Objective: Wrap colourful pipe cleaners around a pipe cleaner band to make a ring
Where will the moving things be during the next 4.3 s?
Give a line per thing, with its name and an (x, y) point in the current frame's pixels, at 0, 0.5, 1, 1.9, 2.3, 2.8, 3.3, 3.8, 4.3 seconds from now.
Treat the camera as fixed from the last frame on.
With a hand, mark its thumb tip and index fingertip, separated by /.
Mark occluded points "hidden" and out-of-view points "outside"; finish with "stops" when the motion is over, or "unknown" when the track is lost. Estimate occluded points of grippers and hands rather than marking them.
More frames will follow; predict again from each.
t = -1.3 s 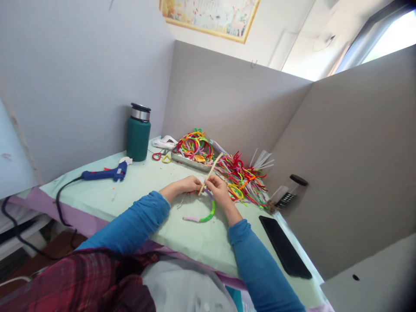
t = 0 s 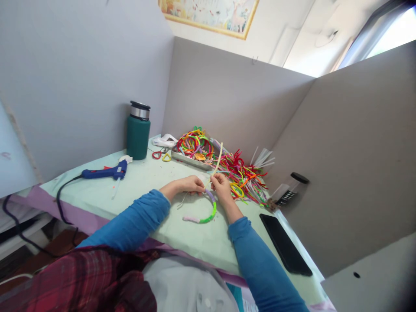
pale yellow pipe cleaner: (218, 164) (211, 168) (211, 168) (210, 172) (210, 171) (209, 169) (208, 170) (209, 170) (204, 176)
left hand: (208, 192)/(201, 195) (208, 191)/(201, 194) (207, 192)/(202, 193) (206, 186)/(206, 187) (208, 186)/(209, 183) (208, 186)/(206, 188) (204, 186)/(200, 187) (206, 184)/(203, 186) (209, 180)/(207, 185)
right hand: (211, 176)/(213, 179) (206, 180)/(208, 185) (206, 181)/(208, 185) (208, 180)/(209, 187) (207, 179)/(209, 187) (207, 181)/(208, 187) (203, 185)/(203, 187) (206, 182)/(204, 183) (218, 173)/(218, 174)

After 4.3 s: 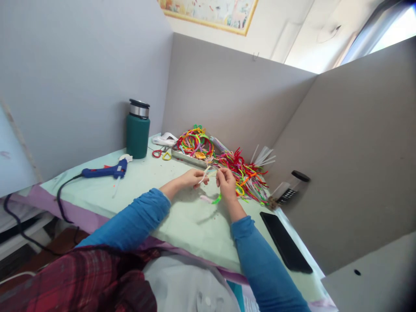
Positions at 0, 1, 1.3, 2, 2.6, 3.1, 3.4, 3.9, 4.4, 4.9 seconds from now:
band wrapped in pink, green and purple pipe cleaners: (219, 197) (223, 196) (221, 198) (217, 203) (217, 203) (216, 201) (216, 201) (215, 202) stops
pale yellow pipe cleaner: (205, 174) (210, 161) (199, 168) (187, 219) (189, 218) (184, 188) (192, 183) (204, 182) (203, 153) (213, 153)
left hand: (210, 178)/(208, 184) (207, 177)/(210, 183) (199, 163)/(203, 173) (202, 186)/(204, 183) (201, 184)/(204, 184) (204, 185)/(204, 186) (203, 183)/(204, 185) (203, 183)/(202, 186) (202, 184)/(199, 187) (201, 182)/(202, 182)

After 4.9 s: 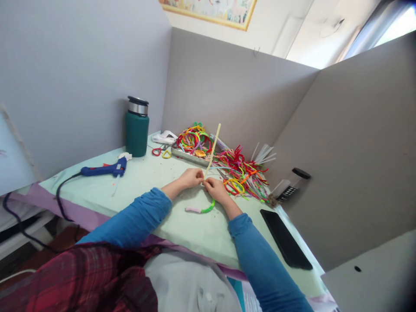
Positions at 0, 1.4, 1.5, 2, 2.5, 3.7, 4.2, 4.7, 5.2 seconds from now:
pale yellow pipe cleaner: (213, 151) (208, 153) (208, 156) (212, 166) (207, 165) (181, 173) stops
left hand: (201, 180)/(202, 179) (202, 176)/(208, 176) (201, 176)/(208, 176) (209, 180)/(210, 177) (209, 179)/(209, 177) stops

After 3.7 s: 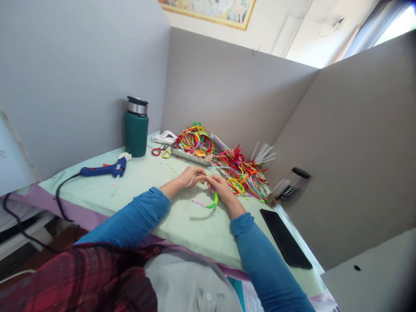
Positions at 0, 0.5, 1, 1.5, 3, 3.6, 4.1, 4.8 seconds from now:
pale yellow pipe cleaner: (181, 173) (181, 173) (181, 173) (182, 173) (204, 178) (185, 188) (198, 173) (177, 177)
right hand: (207, 178)/(206, 183) (207, 177)/(205, 184) (208, 177)/(205, 183) (207, 177)/(207, 183) (214, 173)/(215, 178) (218, 172)/(218, 176) (212, 174)/(212, 179) (208, 176)/(210, 182)

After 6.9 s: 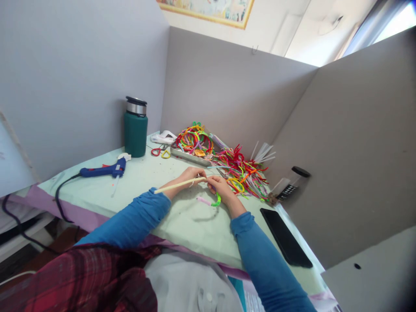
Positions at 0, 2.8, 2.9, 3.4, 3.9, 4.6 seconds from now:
band wrapped in pink, green and purple pipe cleaners: (219, 198) (207, 185) (211, 196) stops
pale yellow pipe cleaner: (181, 184) (199, 157) (199, 156) (193, 150) (199, 149) (219, 153)
right hand: (206, 179)/(207, 184) (203, 189)/(204, 210) (215, 165)/(217, 181) (205, 181)/(206, 182) stops

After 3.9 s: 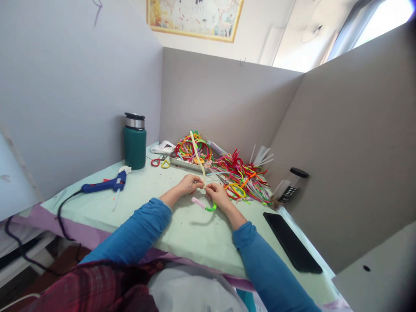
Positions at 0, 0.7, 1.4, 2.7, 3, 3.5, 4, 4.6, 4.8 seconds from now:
pale yellow pipe cleaner: (198, 157) (217, 160) (207, 170) (204, 171) (203, 171) (202, 169) (201, 168) (198, 171) (196, 171)

